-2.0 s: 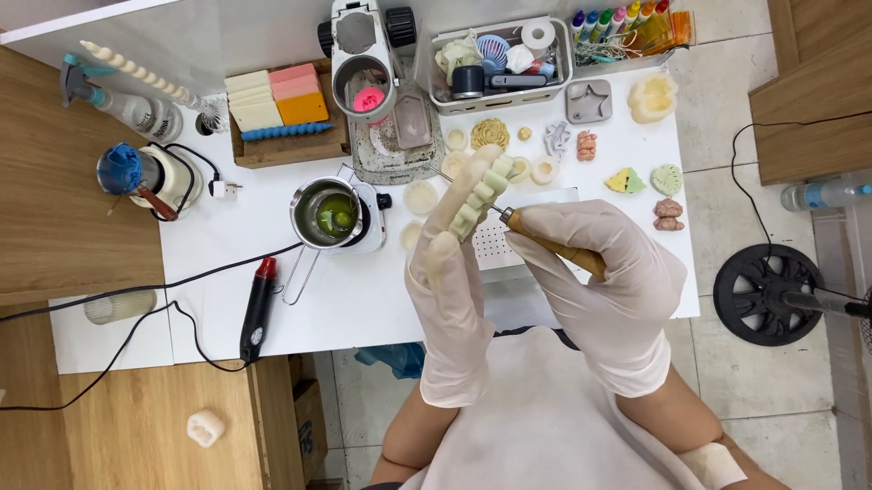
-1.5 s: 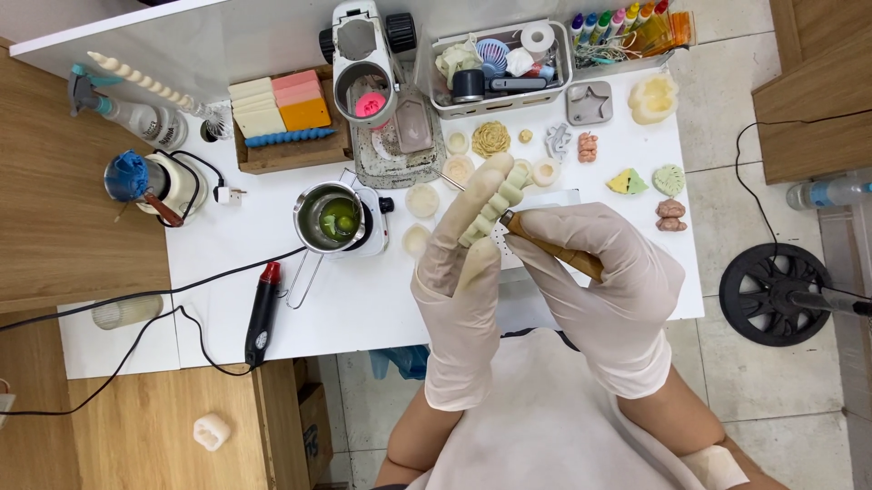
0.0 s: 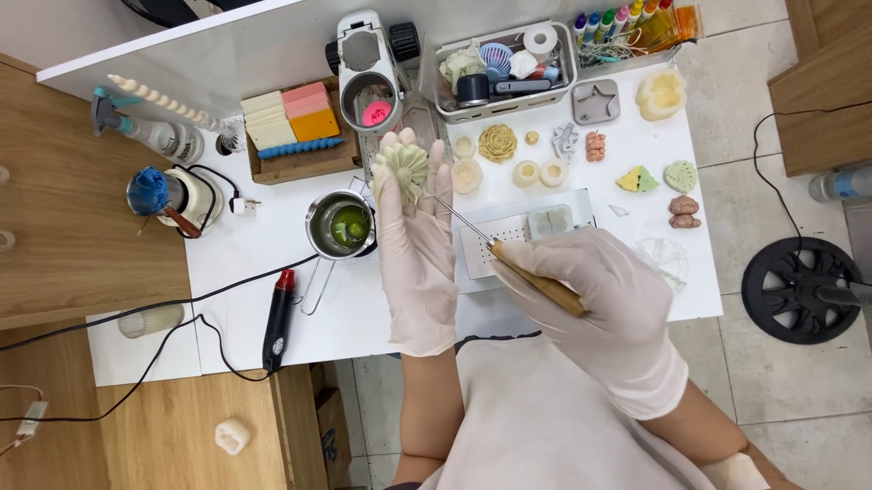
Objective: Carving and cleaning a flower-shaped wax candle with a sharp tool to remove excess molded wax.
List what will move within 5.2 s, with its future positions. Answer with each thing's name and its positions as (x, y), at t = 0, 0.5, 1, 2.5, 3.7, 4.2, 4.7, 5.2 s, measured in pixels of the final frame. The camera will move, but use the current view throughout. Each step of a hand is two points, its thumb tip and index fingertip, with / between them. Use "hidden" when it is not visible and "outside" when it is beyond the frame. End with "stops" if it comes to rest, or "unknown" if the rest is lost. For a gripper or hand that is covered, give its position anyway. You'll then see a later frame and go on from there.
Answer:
pale green flower-shaped wax candle: (402, 173) (440, 170) (497, 155) (480, 151) (464, 150) stops
wooden-handled awl: (501, 252) (699, 190) (693, 191) (584, 205) (577, 201) stops
left hand: (385, 178)/(394, 138) (398, 171)/(435, 138) (461, 150)/(489, 127) (460, 135)/(474, 132) (444, 133)/(456, 140) stops
right hand: (509, 265)/(524, 246) (728, 193)/(710, 197) (692, 204)/(704, 184) (576, 205)/(593, 204) (575, 64)/(581, 60) (573, 61)/(579, 59) (599, 46)/(602, 44) (612, 36)/(604, 29)

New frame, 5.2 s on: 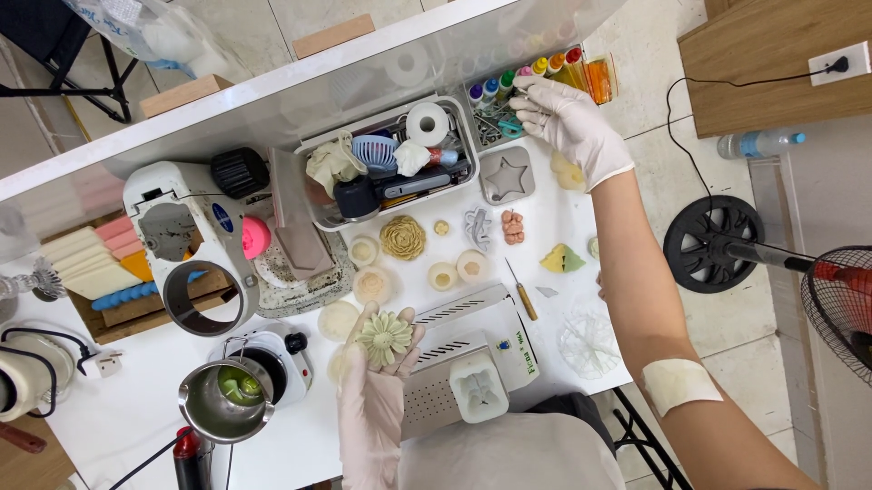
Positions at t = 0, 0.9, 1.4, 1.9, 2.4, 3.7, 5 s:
pale green flower-shaped wax candle: (384, 336) (384, 339) (409, 321) (452, 370) (467, 486) outside outside
small wick with metal tab: hidden hidden (515, 172) (536, 375) outside outside outside
left hand: (355, 342)/(375, 305) (354, 341)/(377, 307) (407, 327)/(408, 305) (524, 391)/(461, 329) outside/(470, 443) outside/(498, 443) outside/(483, 441)
right hand: (533, 93)/(521, 81) (529, 86)/(527, 90) (539, 170)/(536, 142) (552, 388)/(562, 350) outside/(590, 480) outside/(595, 482) outside

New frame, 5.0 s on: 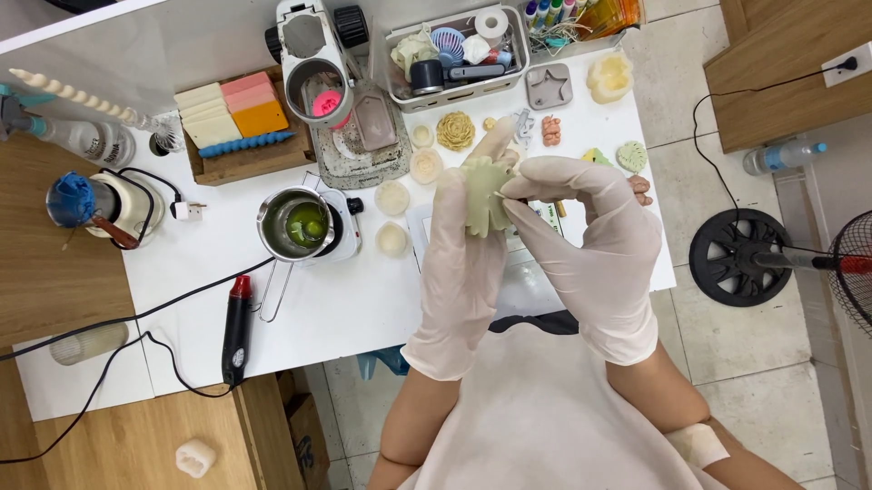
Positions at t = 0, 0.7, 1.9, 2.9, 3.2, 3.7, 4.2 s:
pale green flower-shaped wax candle: (485, 195) (494, 187) (503, 180) (502, 177) (495, 187) (498, 205) (510, 209)
small wick with metal tab: (500, 195) (503, 200) (508, 192) (503, 194) (506, 206) (512, 225) hidden
left hand: (443, 176)/(498, 129) (449, 181)/(505, 149) (467, 186)/(502, 153) (471, 188)/(500, 154) (443, 184)/(497, 159) (477, 223)/(494, 192) (488, 239)/(498, 197)
right hand: (510, 208)/(536, 174) (515, 209)/(549, 171) (517, 205)/(557, 177) (515, 204)/(540, 179) (518, 227)/(532, 177) (516, 238)/(529, 209) (526, 237)/(533, 211)

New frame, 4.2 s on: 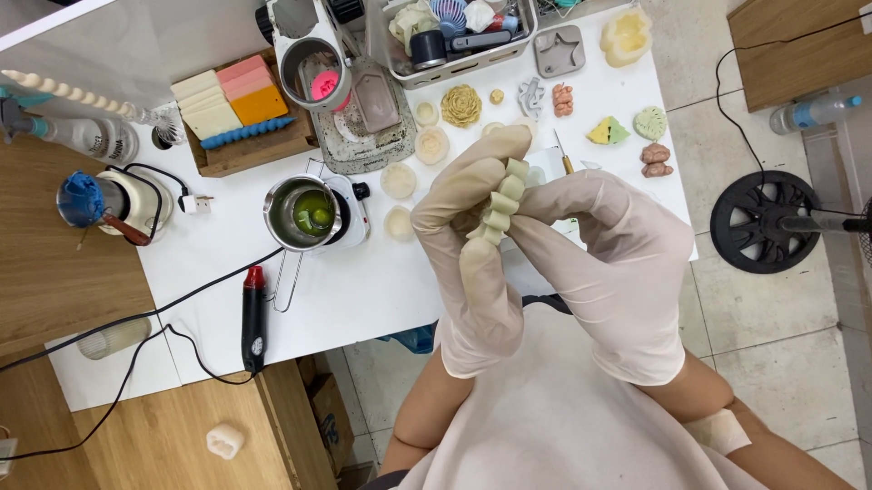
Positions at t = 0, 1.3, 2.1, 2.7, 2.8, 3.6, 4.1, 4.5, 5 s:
pale green flower-shaped wax candle: (501, 201) (512, 207) (495, 197) (508, 205) (509, 205) (501, 202) (510, 204) (400, 179) (435, 234)
small wick with metal tab: hidden hidden (513, 212) hidden hidden hidden hidden (410, 194) (444, 245)
left hand: (478, 235)/(489, 188) (498, 235)/(503, 193) (472, 220)/(487, 192) (491, 228)/(494, 193) (490, 231)/(495, 191) (481, 233)/(485, 191) (495, 233)/(491, 183) (348, 194)/(399, 164) (407, 238)/(417, 200)
right hand: (521, 228)/(528, 200) (528, 226)/(545, 217) (517, 240)/(536, 180) (523, 223)/(541, 194) (523, 220)/(543, 194) (514, 215)/(536, 195) (514, 217)/(539, 198) (711, 115)/(728, 85) (578, 173)/(589, 166)

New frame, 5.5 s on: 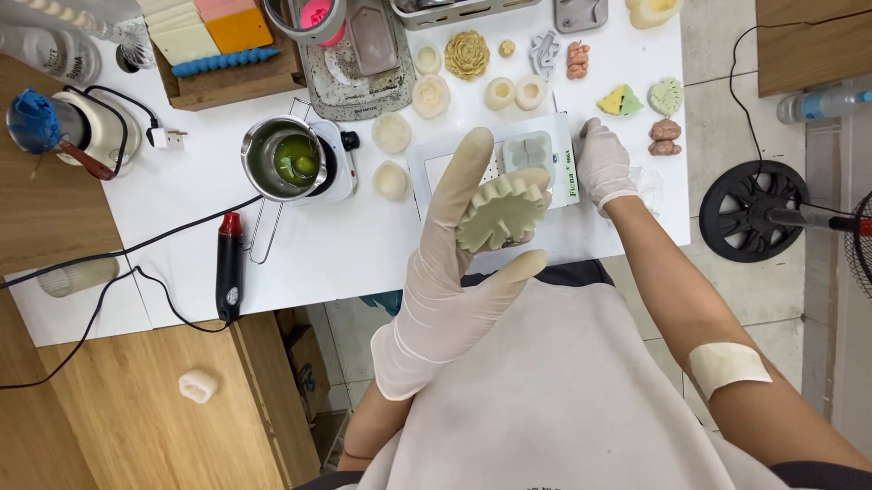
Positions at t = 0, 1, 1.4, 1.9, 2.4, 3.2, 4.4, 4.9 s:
pale green flower-shaped wax candle: (500, 214) (567, 314) (545, 327) (509, 196) (537, 209) (546, 231) (550, 260) (547, 256)
wooden-handled awl: (601, 117) (575, 130) (606, 102) (676, 95) (709, 329) (669, 346) (690, 364) (665, 364)
small wick with metal tab: hidden hidden hidden (490, 216) (528, 239) (551, 266) (549, 300) (547, 295)
left hand: (537, 268)/(472, 143) (532, 320)/(535, 302) (521, 334)/(514, 322) (501, 232)/(487, 175) (535, 250)/(508, 168) (549, 278)/(524, 212) (538, 284)/(544, 228) (531, 281)/(530, 231)
right hand: (575, 140)/(586, 134) (581, 134)/(592, 132) (608, 115)/(621, 101) (743, 101)/(708, 110) (711, 359)/(684, 310) (598, 312)/(650, 317) (635, 356)/(678, 362) (605, 365)/(632, 366)

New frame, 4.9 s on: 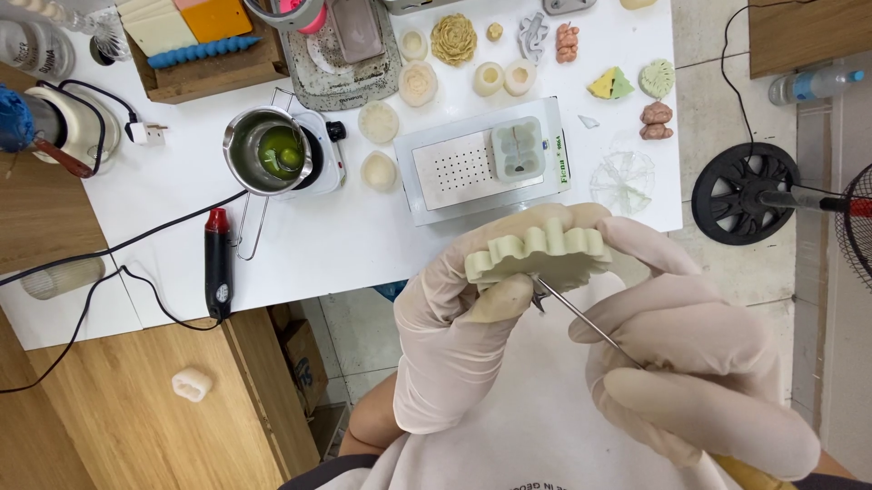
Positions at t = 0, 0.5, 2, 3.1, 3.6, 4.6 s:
pale green flower-shaped wax candle: (537, 259) (533, 248) (444, 198) (467, 203) (476, 174) (481, 180)
wooden-handled awl: (661, 384) (613, 374) (697, 293) (571, 121) (559, 122) (559, 122)
left hand: (521, 285)/(519, 234) (516, 280)/(510, 226) (417, 197)/(462, 157) (491, 231)/(437, 145) (475, 195)/(459, 149) (480, 197)/(467, 151)
right hand: (598, 371)/(626, 372) (561, 369)/(584, 365) (618, 270)/(647, 273) (565, 136)/(564, 126) (513, 181)/(518, 166) (495, 198)/(502, 195)

